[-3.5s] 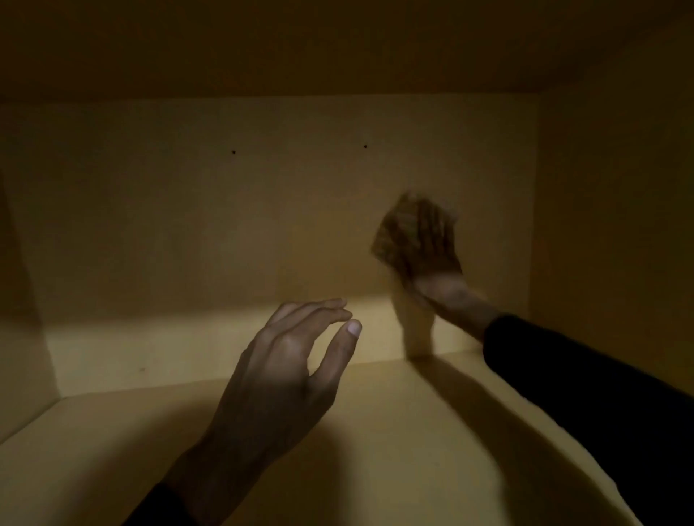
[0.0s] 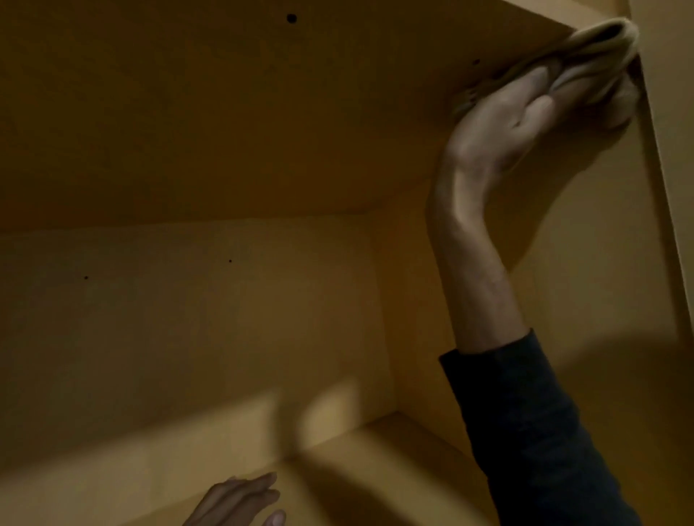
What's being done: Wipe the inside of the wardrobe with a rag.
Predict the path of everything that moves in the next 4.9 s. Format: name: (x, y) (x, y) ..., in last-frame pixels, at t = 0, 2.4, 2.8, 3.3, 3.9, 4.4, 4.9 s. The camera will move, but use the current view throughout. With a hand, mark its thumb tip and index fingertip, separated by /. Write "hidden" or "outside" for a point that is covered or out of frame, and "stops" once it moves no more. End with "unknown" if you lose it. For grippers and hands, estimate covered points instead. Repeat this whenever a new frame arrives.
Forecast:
yellow striped rag: hidden hidden hidden hidden (159, 325) outside outside

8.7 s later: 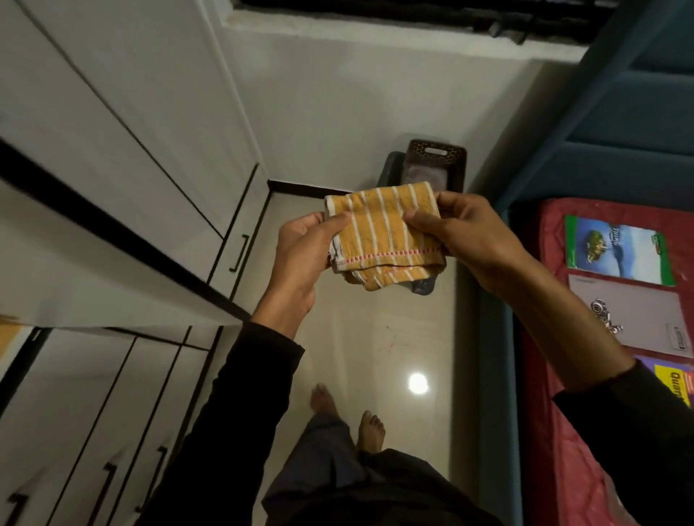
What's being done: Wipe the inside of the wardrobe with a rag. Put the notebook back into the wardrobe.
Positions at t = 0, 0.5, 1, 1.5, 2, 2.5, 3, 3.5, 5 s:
yellow striped rag: (385, 233) (422, 181) (453, 170) (434, 174) (425, 179) (426, 180) (426, 180) (426, 180) hidden
left hand: (346, 217)/(352, 218) (397, 160)/(401, 163) (434, 163)/(426, 148) (418, 170)/(418, 156) (421, 182)/(420, 178) (437, 185)/(434, 178) (476, 190)/(481, 183) (519, 249)/(520, 244) (645, 507)/(634, 502)
right hand: (410, 210)/(402, 205) (448, 163)/(443, 163) (478, 154)/(474, 156) (451, 167)/(450, 167) (434, 179)/(443, 177) (439, 170)/(441, 165) (485, 189)/(487, 193) (530, 268)/(537, 277) outside

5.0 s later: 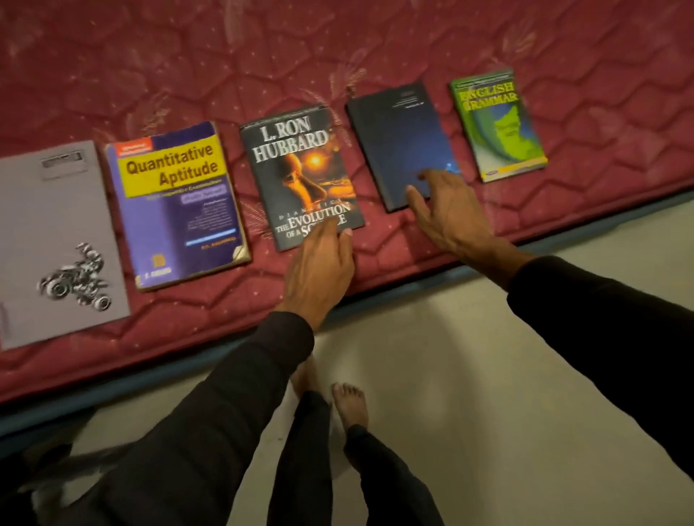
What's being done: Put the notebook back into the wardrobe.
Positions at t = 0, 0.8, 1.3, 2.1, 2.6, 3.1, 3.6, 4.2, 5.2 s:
green English Grammar book: (499, 126) (499, 126) (497, 123) (509, 138) (509, 132) (492, 134) (503, 132) stops
left hand: (345, 231)/(342, 231) (503, 156)/(489, 169) (491, 125)/(478, 133) (491, 139)/(485, 130) (504, 135)/(496, 138) (503, 130)/(489, 138) (466, 143)/(457, 133) (325, 197)/(317, 184) (39, 338)/(14, 320)
right hand: (412, 189)/(424, 178) (542, 137)/(548, 141) (522, 115)/(523, 134) (530, 146)/(550, 138) (534, 133)/(535, 136) (518, 124)/(523, 128) (484, 120)/(485, 117) (345, 166)/(350, 153) (44, 299)/(57, 271)

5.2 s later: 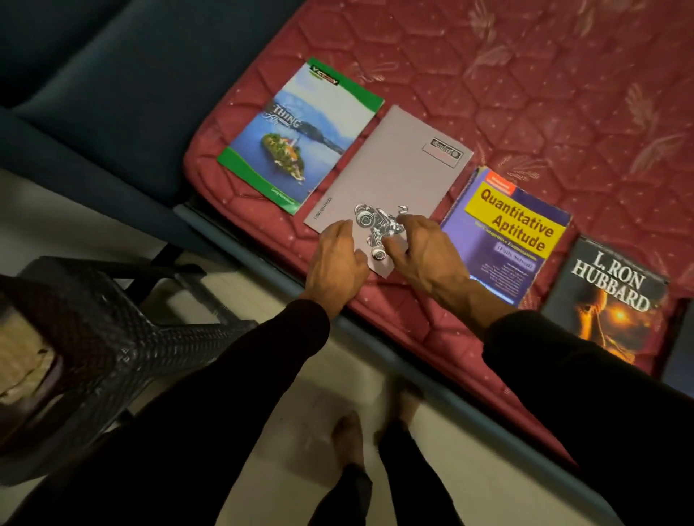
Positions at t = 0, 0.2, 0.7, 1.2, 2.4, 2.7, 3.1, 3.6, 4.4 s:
green Victory notebook with island picture: (301, 134) (301, 134) (301, 134) (305, 135) (341, 154) (386, 153) (556, 246) outside hidden
left hand: (353, 252)/(348, 225) (342, 236)/(333, 211) (294, 198)/(288, 181) (277, 152)/(258, 128) (282, 129)/(281, 150) (341, 121)/(315, 135) (522, 177)/(470, 191) outside unknown
right hand: (387, 237)/(399, 222) (365, 218)/(375, 210) (314, 184)/(323, 185) (307, 157)/(318, 176) (363, 183)/(379, 169) (423, 201)/(440, 182) (617, 358)/(661, 326) outside unknown

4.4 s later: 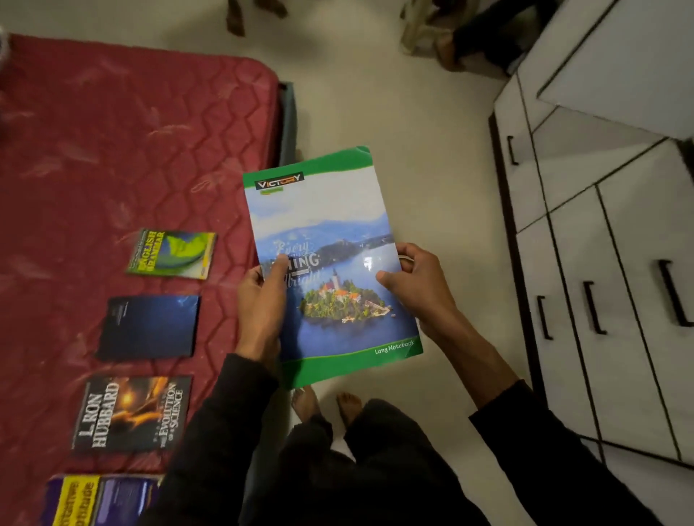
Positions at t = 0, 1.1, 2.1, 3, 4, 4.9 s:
green Victory notebook with island picture: (331, 267) outside outside outside outside outside
left hand: (285, 251)/(291, 261) (628, 132)/(611, 151) outside outside outside outside
right hand: (380, 276)/(379, 256) (674, 209)/(687, 197) outside outside outside outside

